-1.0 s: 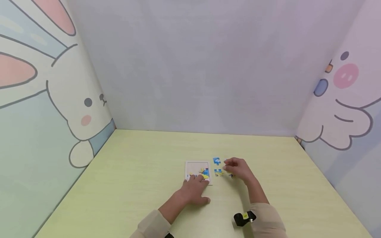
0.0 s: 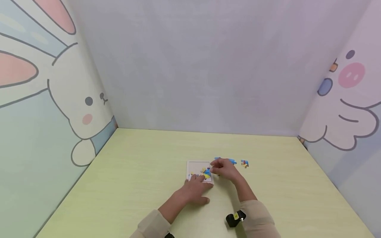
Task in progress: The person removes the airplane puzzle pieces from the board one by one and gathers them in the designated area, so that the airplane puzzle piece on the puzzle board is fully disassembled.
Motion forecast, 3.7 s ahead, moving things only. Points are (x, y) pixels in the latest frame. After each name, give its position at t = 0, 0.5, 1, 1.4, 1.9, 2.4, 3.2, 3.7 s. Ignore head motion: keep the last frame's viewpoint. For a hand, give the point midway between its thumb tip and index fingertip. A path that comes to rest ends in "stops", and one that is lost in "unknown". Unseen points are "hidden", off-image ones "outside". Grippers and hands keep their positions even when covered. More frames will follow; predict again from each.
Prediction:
blue puzzle piece with yellow tab: (207, 171) (206, 171) (206, 171) (207, 171) (206, 172) (206, 172) (206, 170) (215, 168)

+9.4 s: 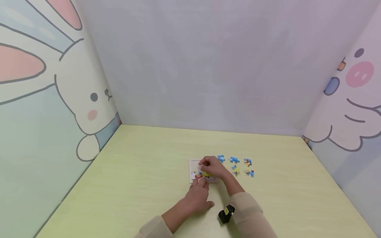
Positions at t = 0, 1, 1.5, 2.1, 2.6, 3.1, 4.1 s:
white and red corner puzzle piece: (194, 174) (195, 174) (196, 174) (197, 173) (196, 172) (198, 169) (210, 174)

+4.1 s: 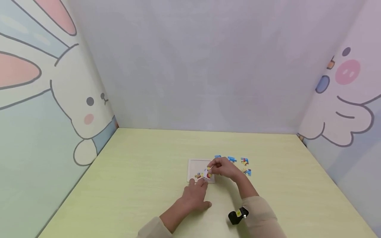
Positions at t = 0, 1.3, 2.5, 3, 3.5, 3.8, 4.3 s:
white and red corner puzzle piece: (208, 173) (224, 185) stops
left hand: (209, 197) (209, 198) (216, 193) stops
right hand: (209, 172) (225, 183) (209, 166) (201, 174) stops

